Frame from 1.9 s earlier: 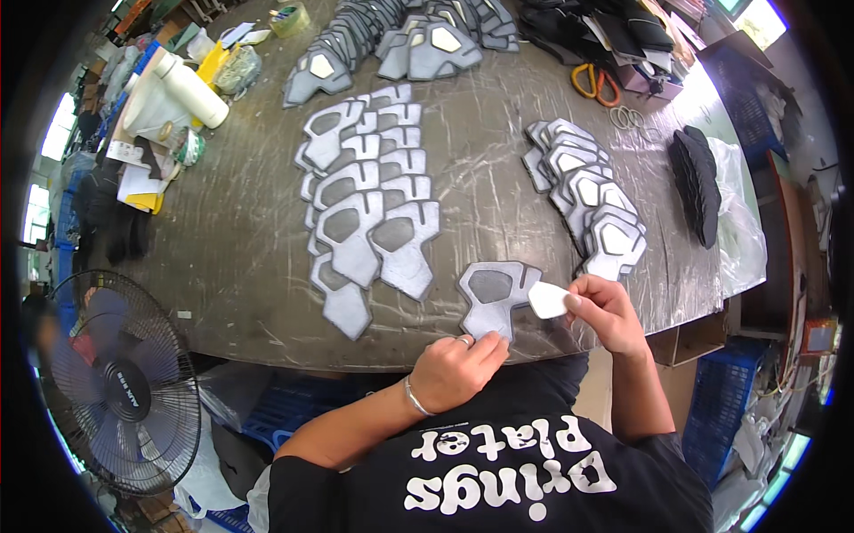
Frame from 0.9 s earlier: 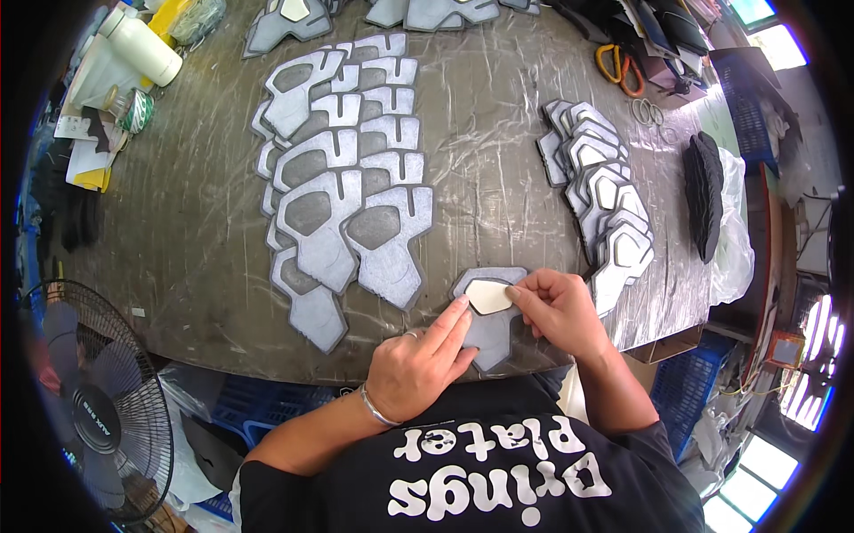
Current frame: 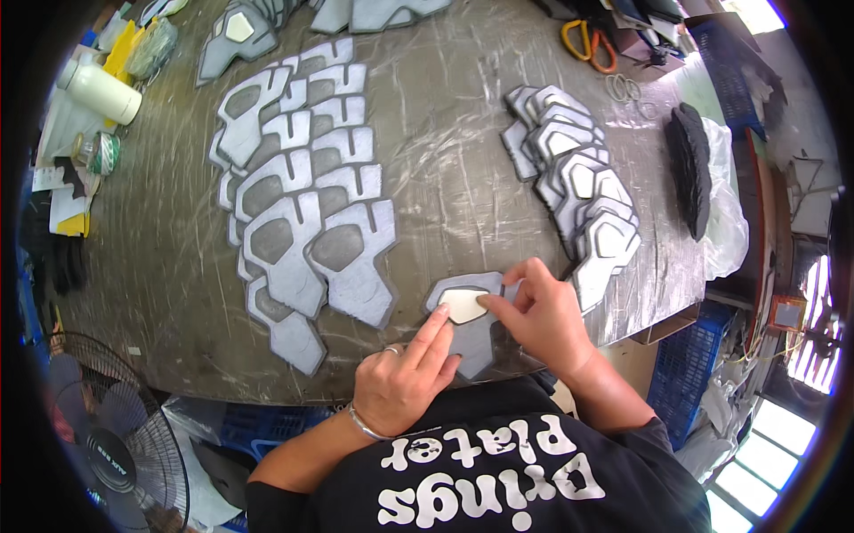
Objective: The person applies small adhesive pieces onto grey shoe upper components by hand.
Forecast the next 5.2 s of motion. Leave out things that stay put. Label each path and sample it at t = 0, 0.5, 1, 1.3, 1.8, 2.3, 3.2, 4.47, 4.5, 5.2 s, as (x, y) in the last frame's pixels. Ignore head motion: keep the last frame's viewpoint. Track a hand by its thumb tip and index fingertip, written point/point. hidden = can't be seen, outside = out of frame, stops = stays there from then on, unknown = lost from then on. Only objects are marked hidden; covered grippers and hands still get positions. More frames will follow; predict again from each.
white pentagonal adhesive piece: (463, 304) (571, 300) (599, 236) (599, 228) (560, 171) (541, 111) (495, 12) stops
grey shoe upper piece: (468, 321) (563, 317) (579, 253) (579, 243) (540, 188) (522, 127) (481, 26) stops
stack of grey uppers with white patches: (578, 187) (578, 187) (557, 165) (568, 173) (540, 136) (466, 16) (473, 6) stops
white pentagonal adhesive piece: hidden hidden hidden hidden hidden hidden (371, 338) outside outside (442, 276)
left hand: (445, 359)/(443, 328) (439, 360)/(430, 336) (520, 141)/(466, 92) (549, 129)/(509, 98) (538, 118)/(510, 77) outside (334, 293)/(356, 311) (381, 288)/(384, 317) (386, 291)/(388, 313) (388, 322)/(361, 294)
right hand: (485, 301)/(500, 276) (577, 298)/(577, 268) (559, 262)/(619, 189) (551, 245)/(612, 177) (505, 179)/(579, 121) (432, 15)/outside (390, 357)/(377, 337) outside outside (467, 271)/(462, 269)

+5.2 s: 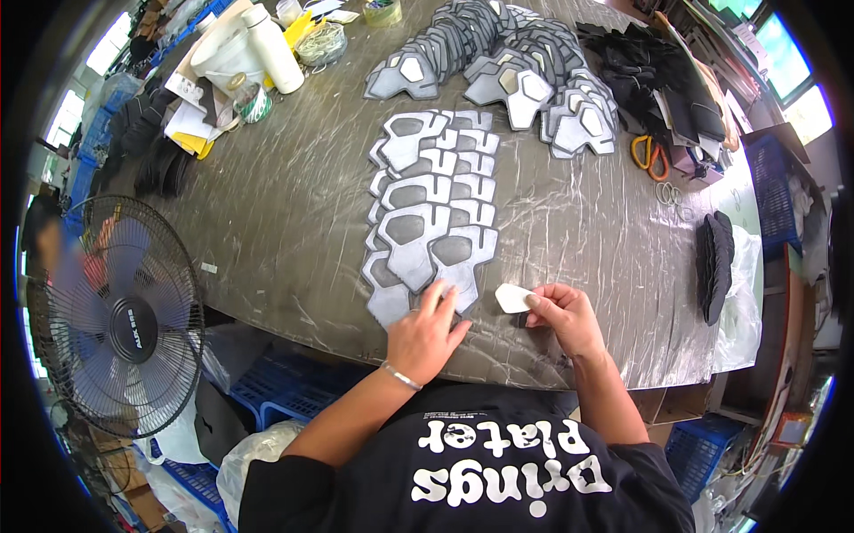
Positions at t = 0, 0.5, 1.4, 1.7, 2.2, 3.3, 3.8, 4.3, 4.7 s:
white pentagonal adhesive piece: (512, 298) (548, 305) (538, 318) (527, 310) (525, 309) (524, 308) (524, 309) (526, 303) (533, 283)
grey shoe upper piece: (460, 263) (461, 259) (532, 322) (528, 322) (526, 320) (527, 321) (526, 322) (529, 318) (533, 300)
left hand: (462, 321)/(452, 292) (458, 319)/(456, 302) (497, 348)/(500, 327) (497, 351)/(501, 334) (499, 352)/(503, 336) (492, 351)/(511, 330) (491, 352)/(510, 330) (494, 347)/(511, 324) (493, 346)/(502, 330)
right hand: (533, 298)/(528, 298) (563, 308)/(559, 313) (555, 316)/(550, 323) (544, 310)/(543, 317) (543, 310)/(548, 320) (538, 317)/(545, 323) (539, 317)/(546, 323) (544, 309)/(558, 291) (553, 287)/(553, 265)

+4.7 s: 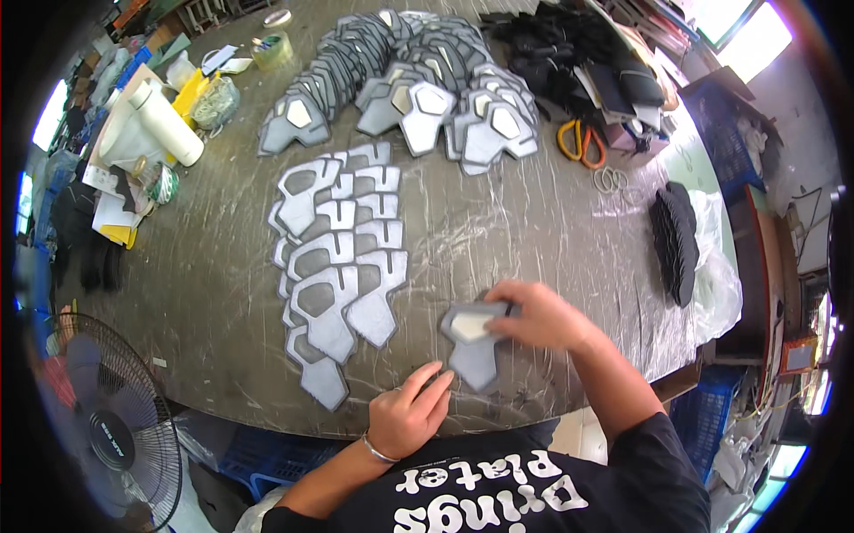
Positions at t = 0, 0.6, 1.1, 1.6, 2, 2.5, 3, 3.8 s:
white pentagonal adhesive piece: (471, 324) (526, 144) (516, 145) stops
grey shoe upper piece: (475, 341) (515, 158) (503, 159) stops
white pentagonal adhesive piece: hidden hidden (362, 407) (372, 368) (369, 380) (348, 340) (335, 329) (426, 304)
grey shoe upper piece: (324, 310) (324, 310) (324, 310) (324, 310) (324, 310) (324, 310) (329, 301) (391, 280)
white pentagonal adhesive piece: hidden hidden hidden (346, 384) (355, 402) (336, 371) (351, 382) (331, 385)
left hand: (443, 394)/(448, 378) (355, 392)/(312, 365) (345, 367)/(349, 356) (330, 362)/(357, 356) (354, 391)/(356, 373) (331, 370)/(330, 345) (344, 378)/(344, 352) (332, 377)/(333, 350)
right hand: (497, 318)/(493, 293) (530, 157)/(546, 132) (389, 418)/(383, 400) (395, 362)/(390, 359) (394, 360)/(390, 368) (370, 337)/(375, 335) (354, 323)/(360, 328) (446, 302)/(448, 309)

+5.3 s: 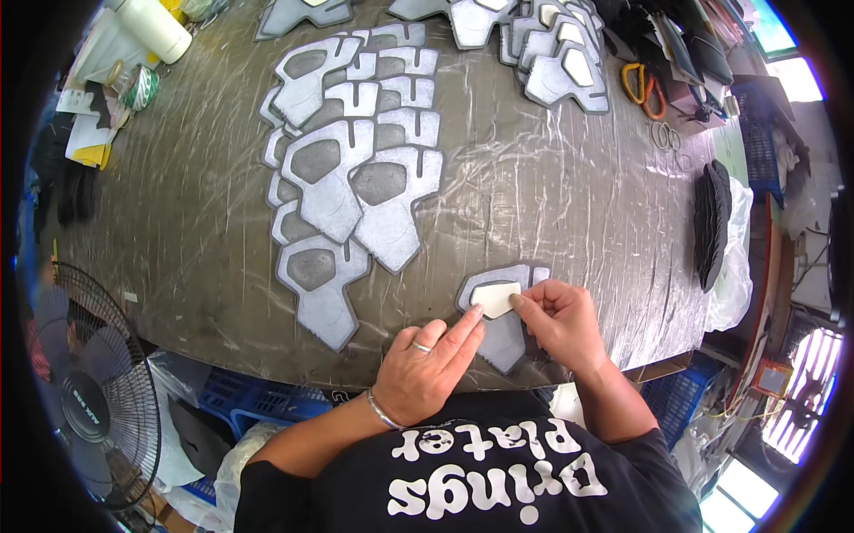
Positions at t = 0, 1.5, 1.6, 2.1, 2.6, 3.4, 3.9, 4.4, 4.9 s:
white pentagonal adhesive piece: (495, 298) (541, 194) (588, 117) (584, 104) stops
grey shoe upper piece: (500, 316) (535, 215) (579, 136) (582, 121) stops
white pentagonal adhesive piece: hidden hidden (356, 345) hidden hidden (379, 282) (335, 257) (381, 289) (466, 336)
grey shoe upper piece: (326, 176) (326, 176) (326, 176) (338, 172) (396, 66) (533, 197) (411, 264) (409, 255) (505, 318)
grey shoe upper piece: (392, 205) (392, 205) (392, 205) (392, 205) (392, 205) (392, 205) (392, 205) (414, 184) (525, 260)
grey shoe upper piece: (404, 132) (404, 132) (404, 132) (404, 132) (404, 132) (404, 132) (404, 132) (423, 135) (538, 209)
left hand: (455, 352)/(478, 327) (406, 338)/(422, 311) (361, 327)/(366, 299) (390, 306)/(386, 274) (396, 290)/(393, 260) (394, 266)/(379, 235) (352, 240)/(345, 216) (400, 276)/(383, 241) (481, 327)/(483, 297)
right hand: (515, 300)/(519, 308) (568, 204)/(575, 179) (594, 142)/(607, 116) (370, 236)/(375, 221) (451, 61)/(451, 64) (574, 246)/(576, 235) (429, 311)/(435, 286) (466, 144)/(471, 120) (590, 219)/(585, 202)

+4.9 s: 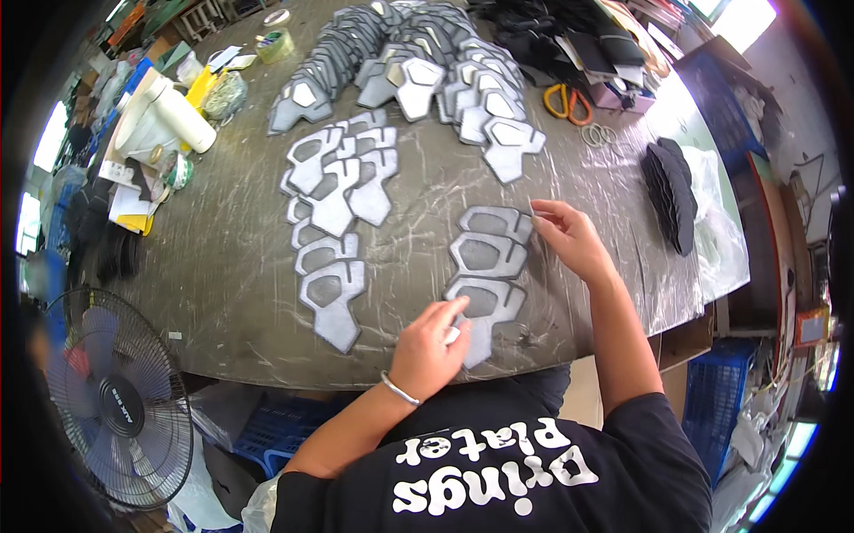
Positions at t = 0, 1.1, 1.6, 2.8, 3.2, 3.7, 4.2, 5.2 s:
white pentagonal adhesive piece: (452, 334) (472, 334) (482, 310) (472, 308) (472, 302) (473, 313) (510, 138) (479, 86)
grey shoe upper piece: (480, 313) (478, 314) (477, 326) (477, 328) (477, 322) (471, 331) (507, 154) (473, 100)
left hand: (464, 326)/(460, 300) (453, 333)/(460, 323) (455, 350)/(455, 324) (451, 355)/(464, 328) (451, 352)/(464, 325) (446, 323)/(453, 303) (471, 325)/(459, 289) (466, 321)/(460, 298)
right hand: (539, 221)/(534, 210) (498, 338)/(493, 325) (506, 314)/(506, 323) (492, 317)/(503, 327) (496, 306)/(516, 284) (498, 331)/(508, 317) (523, 156)/(528, 137) (515, 224)/(518, 204)

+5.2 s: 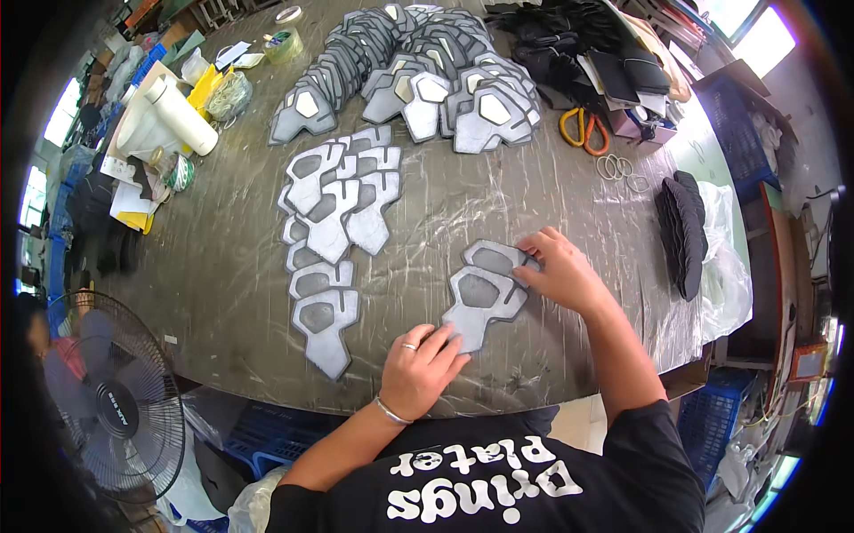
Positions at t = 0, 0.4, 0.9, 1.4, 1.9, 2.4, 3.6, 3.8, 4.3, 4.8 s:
grey shoe upper piece: (479, 305) (450, 348) stops
grey shoe upper piece: (498, 264) (474, 252) (413, 279) stops
clear plastic bag of white pieces: hidden hidden outside outside (320, 520) (333, 508) (319, 523) stops
left hand: (459, 358)/(454, 335) (430, 392)/(430, 387) (447, 406)/(435, 393) outside (285, 501)/(256, 502) (283, 511)/(260, 518) (277, 488)/(251, 486) (285, 506)/(261, 500) (278, 510)/(256, 507) (284, 509)/(263, 506)
right hand: (519, 261)/(523, 240) (499, 222)/(501, 213) (495, 217)/(495, 205) (528, 180)/(521, 180) (525, 183)/(520, 183) (527, 190)/(522, 188) stops

